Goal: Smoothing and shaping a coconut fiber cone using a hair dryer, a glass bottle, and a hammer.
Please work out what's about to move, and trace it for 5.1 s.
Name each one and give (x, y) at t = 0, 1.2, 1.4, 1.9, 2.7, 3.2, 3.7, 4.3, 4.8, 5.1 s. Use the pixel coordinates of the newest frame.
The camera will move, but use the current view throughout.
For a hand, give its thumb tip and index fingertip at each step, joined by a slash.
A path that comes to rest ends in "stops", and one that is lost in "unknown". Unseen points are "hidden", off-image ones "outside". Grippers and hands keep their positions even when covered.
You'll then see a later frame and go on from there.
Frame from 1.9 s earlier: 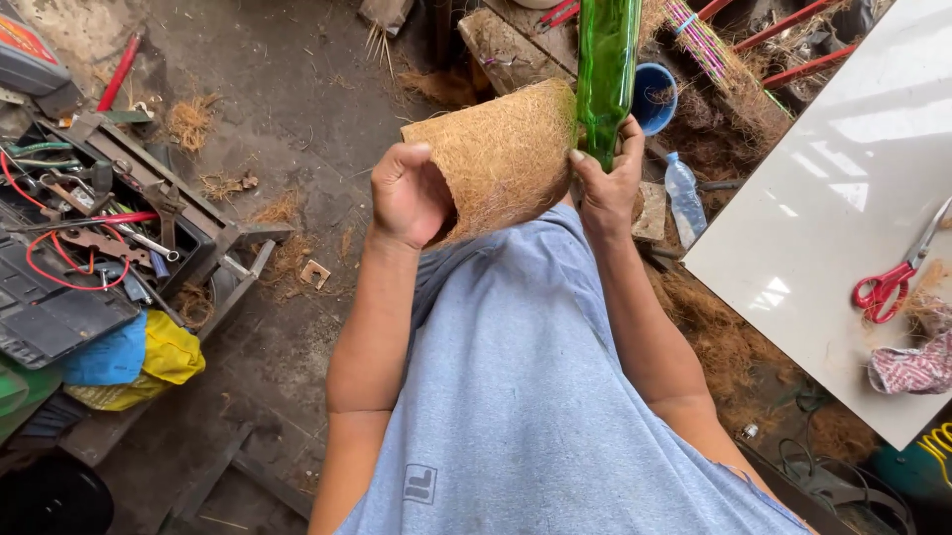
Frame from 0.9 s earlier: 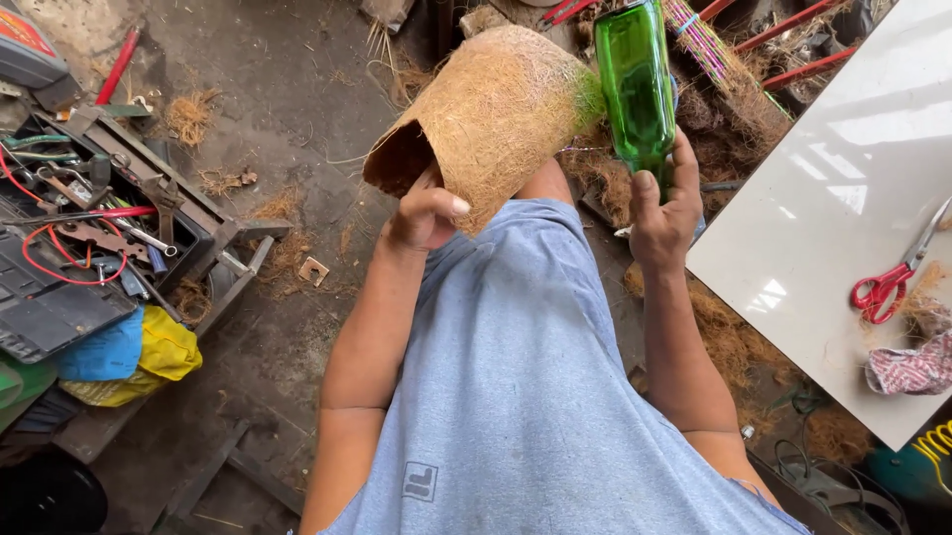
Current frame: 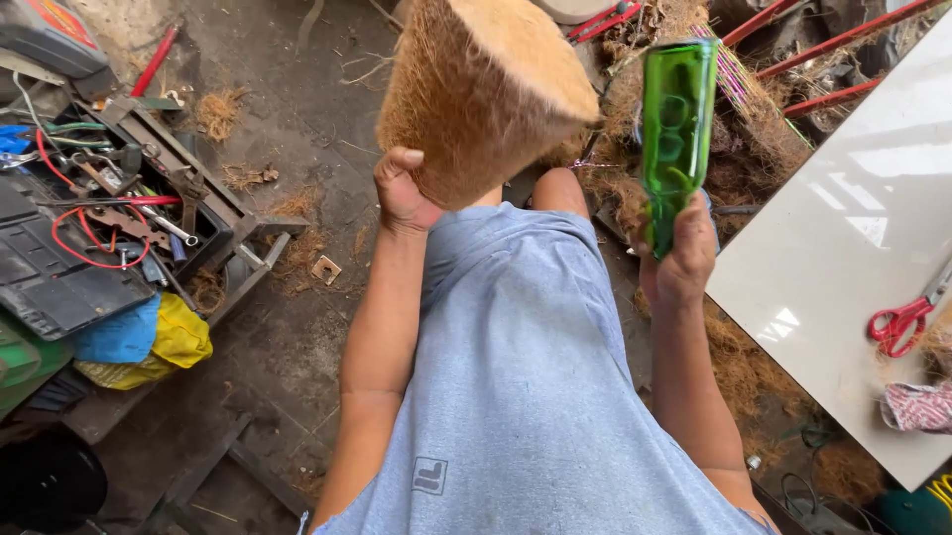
coconut fiber cone: (479, 92) (469, 141) (473, 144) (501, 127) (691, 32) (910, 244) (858, 443) outside outside outside
green glass bottle: (677, 137) (565, 140) (587, 134) (649, 102) outside outside outside outside outside outside
left hand: (422, 157)/(438, 101) (458, 160)/(455, 151) (454, 160)/(458, 132) (476, 166)/(482, 153) (662, 158)/(654, 156) (783, 275)/(793, 266) (783, 409)/(784, 404) outside outside outside
right hand: (699, 208)/(667, 179) (581, 216)/(604, 174) (594, 210)/(644, 149) (631, 191)/(689, 128) (922, 110)/(939, 111) outside outside outside outside outside

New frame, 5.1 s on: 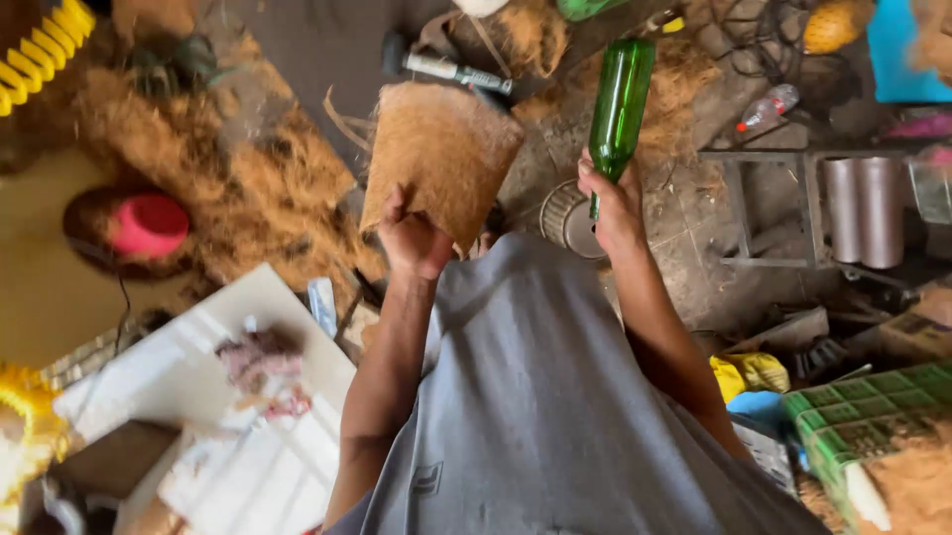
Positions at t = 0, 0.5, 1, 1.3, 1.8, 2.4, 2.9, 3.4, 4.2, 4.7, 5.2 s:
coconut fiber cone: (439, 160) (394, 134) (328, 139) (312, 153) (318, 177) (276, 234) (313, 152) (330, 101) (358, 131) (374, 143) (370, 138)
green glass bottle: (619, 116) (674, 126) (592, 94) (544, 53) (518, 33) (503, 114) (464, 82) (441, 32) (443, 51) (448, 145) (395, 133)
left hand: (394, 188)/(420, 176) (337, 159)/(354, 155) (307, 178)/(322, 164) (302, 195)/(310, 173) (332, 209)/(329, 190) (295, 270)/(291, 255) (325, 188)/(324, 178) (342, 126)/(343, 106) (363, 127)/(367, 121) (416, 170)/(397, 158) (381, 172)/(363, 166)
right hand: (574, 169)/(596, 150) (616, 169)/(645, 156) (559, 151)/(580, 140) (531, 112)/(547, 99) (536, 86)/(548, 66) (508, 159)/(523, 145) (483, 118)/(490, 88) (460, 69)/(461, 31) (458, 76)/(453, 44) (468, 167)/(464, 140) (402, 150)/(403, 118)

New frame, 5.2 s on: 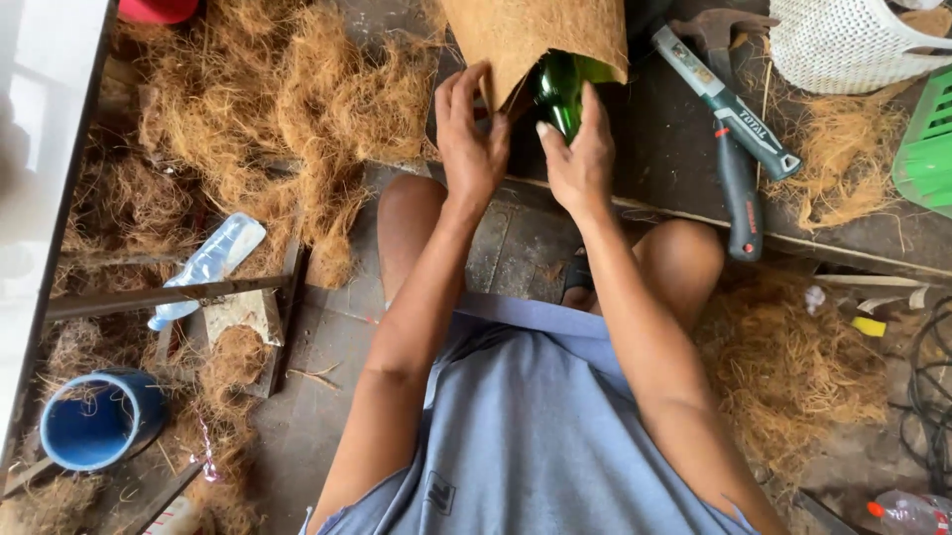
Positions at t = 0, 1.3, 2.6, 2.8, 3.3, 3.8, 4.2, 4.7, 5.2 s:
coconut fiber cone: (535, 33) (536, 41) (549, 67) (553, 63) (550, 71) (514, 82) (523, 86) stops
green glass bottle: (558, 92) (530, 100) (565, 102) (566, 95) (572, 91) hidden hidden hidden (562, 103)
left hand: (491, 114)/(480, 65) (501, 122)/(487, 101) (512, 114)/(501, 64) (509, 113)/(502, 67) (504, 131)/(473, 78) (463, 59)/(464, 77) (485, 122)/(489, 80) (480, 135)/(488, 104) (483, 136)/(492, 103)
right hand: (542, 126)/(588, 83) (523, 110)/(551, 64) (549, 106)/(571, 99) (550, 110)/(575, 103) (559, 105)/(578, 105) (566, 58)/(571, 79) (539, 97)/(563, 83) (540, 108)/(558, 86) (547, 109)/(573, 93)

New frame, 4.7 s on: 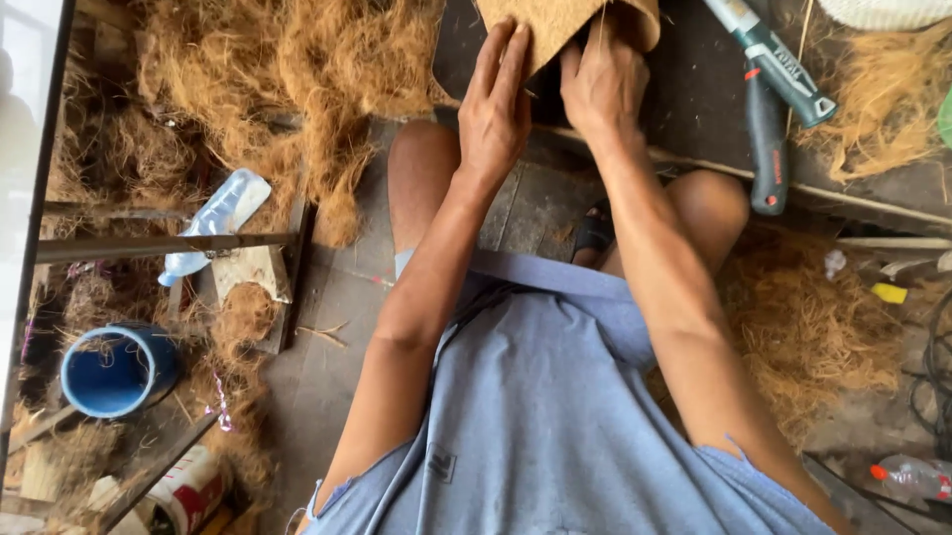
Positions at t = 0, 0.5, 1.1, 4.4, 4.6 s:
coconut fiber cone: (562, 21) (560, 20) (572, 16) hidden (577, 6)
left hand: (504, 76)/(516, 36) (508, 78)/(521, 35) (514, 95)/(513, 35) unknown
right hand: (570, 48)/(592, 21) (579, 48)/(610, 28) (570, 44)/(598, 21) (541, 35)/(554, 45) (578, 23)/(591, 24)

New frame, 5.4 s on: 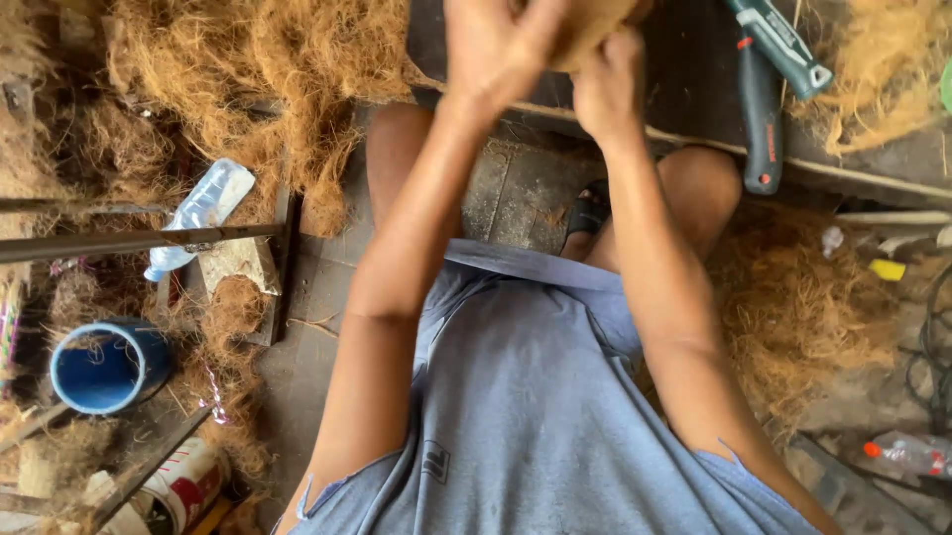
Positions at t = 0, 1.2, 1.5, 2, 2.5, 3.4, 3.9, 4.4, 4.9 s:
right hand: (583, 29)/(598, 60) outside outside outside unknown

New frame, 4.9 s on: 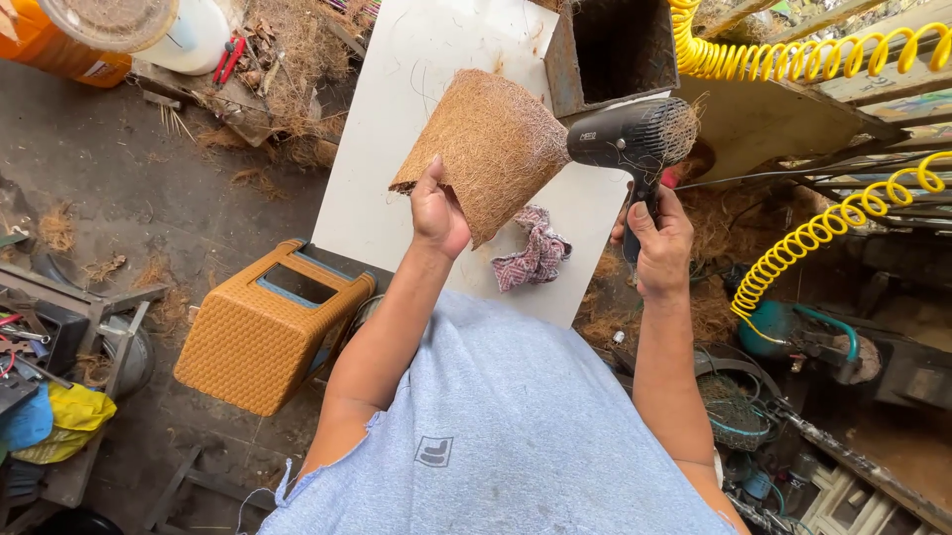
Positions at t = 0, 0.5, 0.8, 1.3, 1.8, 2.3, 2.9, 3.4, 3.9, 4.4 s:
black hair dryer: (635, 141) (626, 149) (631, 155) (631, 159) (620, 164) (616, 163) (617, 150) (618, 157) (616, 171) (614, 158)
left hand: (439, 155)/(467, 140) (442, 165)/(460, 149) (442, 164)/(467, 148) (445, 168)/(466, 153) (445, 172)/(464, 164) (441, 173)/(462, 162) (441, 179)/(457, 169) (444, 175)/(459, 166) (444, 174)/(457, 164) (448, 183)/(454, 172)
right hand: (637, 201)/(631, 189) (629, 209)/(623, 196) (633, 213)/(626, 202) (635, 218)/(628, 207) (624, 224)/(619, 209) (623, 223)/(617, 208) (625, 210)/(617, 194) (626, 219)/(621, 202) (620, 232)/(620, 215) (618, 221)/(617, 204)

